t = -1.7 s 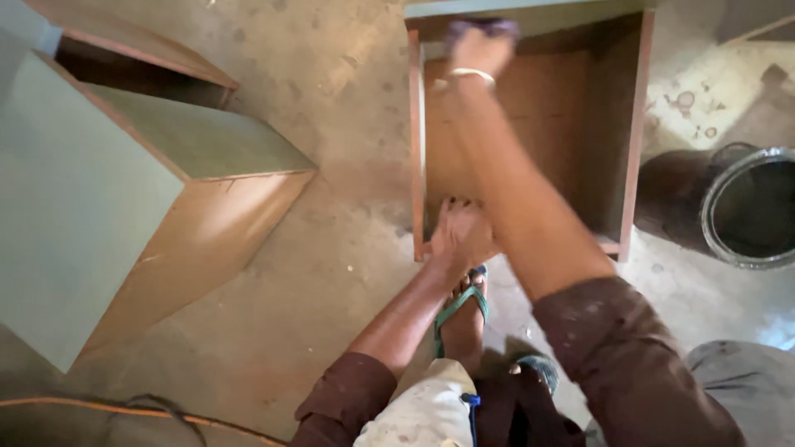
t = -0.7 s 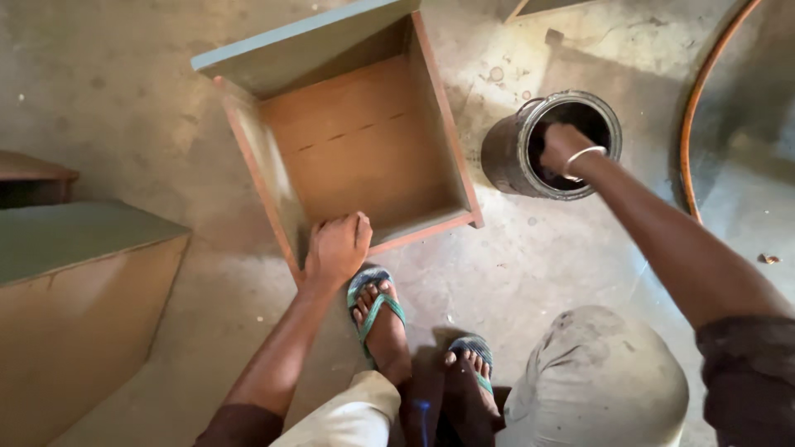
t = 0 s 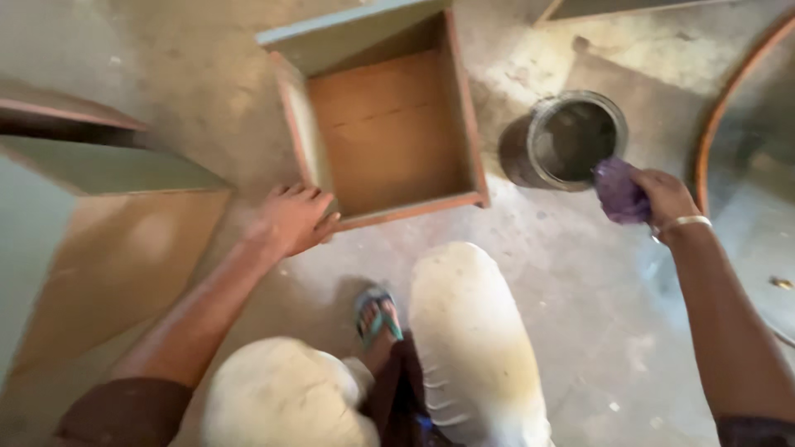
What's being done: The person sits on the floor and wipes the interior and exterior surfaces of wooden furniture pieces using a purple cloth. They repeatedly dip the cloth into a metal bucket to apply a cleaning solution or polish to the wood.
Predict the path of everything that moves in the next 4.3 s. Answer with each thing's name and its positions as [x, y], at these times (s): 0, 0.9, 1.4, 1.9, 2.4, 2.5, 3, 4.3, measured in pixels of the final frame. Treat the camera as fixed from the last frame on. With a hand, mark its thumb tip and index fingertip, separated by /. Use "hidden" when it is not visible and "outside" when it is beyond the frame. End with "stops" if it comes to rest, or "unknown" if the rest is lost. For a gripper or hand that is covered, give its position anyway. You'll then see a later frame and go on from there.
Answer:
purple cloth: [620, 191] [360, 227] [373, 253] [324, 259] [349, 258] [359, 256] [477, 246] [457, 251]
left hand: [333, 217]/[324, 202] [318, 190]/[318, 173] [329, 183]/[322, 161] [330, 176]/[320, 159] [333, 174]/[324, 157] [331, 174]/[326, 158] [334, 173]/[330, 163] [338, 177]/[337, 171]
right hand: [635, 185]/[625, 184] [368, 232]/[359, 229] [380, 256]/[370, 257] [327, 270]/[317, 269] [364, 255]/[352, 256] [389, 257]/[382, 258] [471, 237]/[480, 244] [451, 257]/[450, 255]

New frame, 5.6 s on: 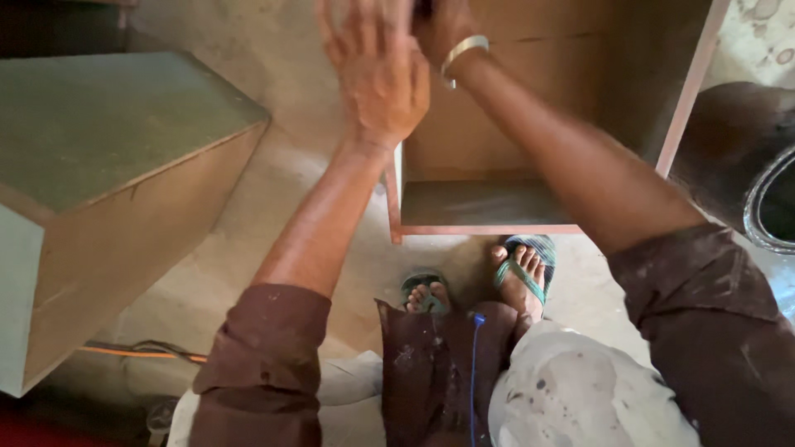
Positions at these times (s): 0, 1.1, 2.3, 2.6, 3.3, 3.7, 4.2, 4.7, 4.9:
purple cloth: [422, 10] [393, 0] [395, 125] [446, 139] [455, 142] [419, 192] outside outside outside
left hand: [418, 49]/outside [345, 23]/outside [309, 16]/outside [328, 9]/outside outside outside [433, 19]/outside [483, 28]/outside [480, 22]/outside
right hand: [399, 5]/outside [403, 20]/outside [402, 135]/[388, 95] [446, 146]/[429, 134] [470, 152]/[447, 144] [426, 187]/[421, 184] outside outside outside

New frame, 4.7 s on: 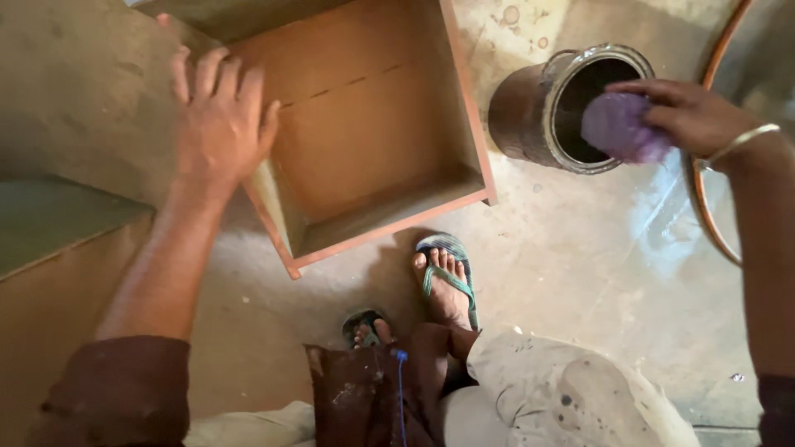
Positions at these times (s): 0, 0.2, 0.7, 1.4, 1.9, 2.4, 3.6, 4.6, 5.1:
purple cloth: [624, 127] [678, 145] [488, 142] [455, 125] [455, 130] [449, 163] outside [417, 167] [408, 171]
left hand: [267, 107]/[251, 80] [264, 104]/[253, 88] [273, 108]/[255, 80] [273, 116]/[258, 96] [272, 115]/[255, 100] [273, 115]/[254, 96] [269, 114]/[251, 98] [275, 114]/[257, 88] [273, 118]/[255, 96]
right hand: [652, 118]/[621, 97] [706, 134]/[679, 114] [493, 139]/[475, 123] [477, 151]/[476, 147] [474, 186]/[474, 182] [454, 173]/[452, 165] [447, 20]/[452, 7] [422, 172]/[429, 170] [415, 165]/[407, 164]

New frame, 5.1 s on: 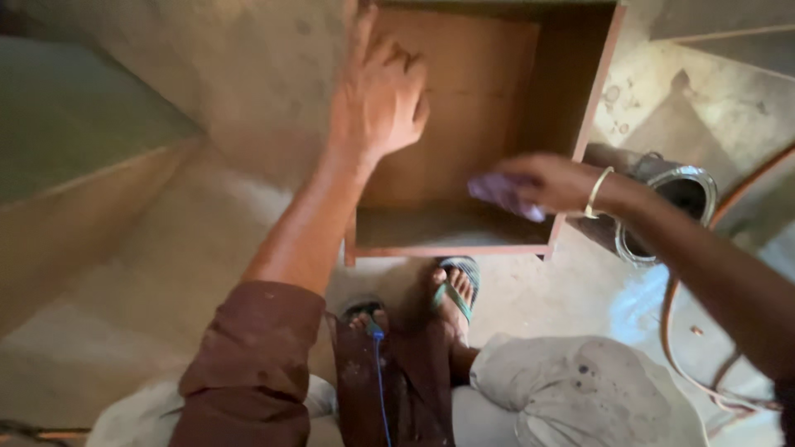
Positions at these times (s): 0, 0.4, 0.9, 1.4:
purple cloth: [504, 194] [483, 51] [386, 37] [381, 7]
left hand: [422, 92]/[418, 62] [359, 43]/outside [334, 39]/outside [332, 43]/outside
right hand: [518, 192]/[504, 186] [488, 24]/[488, 20] [399, 42]/[403, 56] [401, 13]/[392, 11]

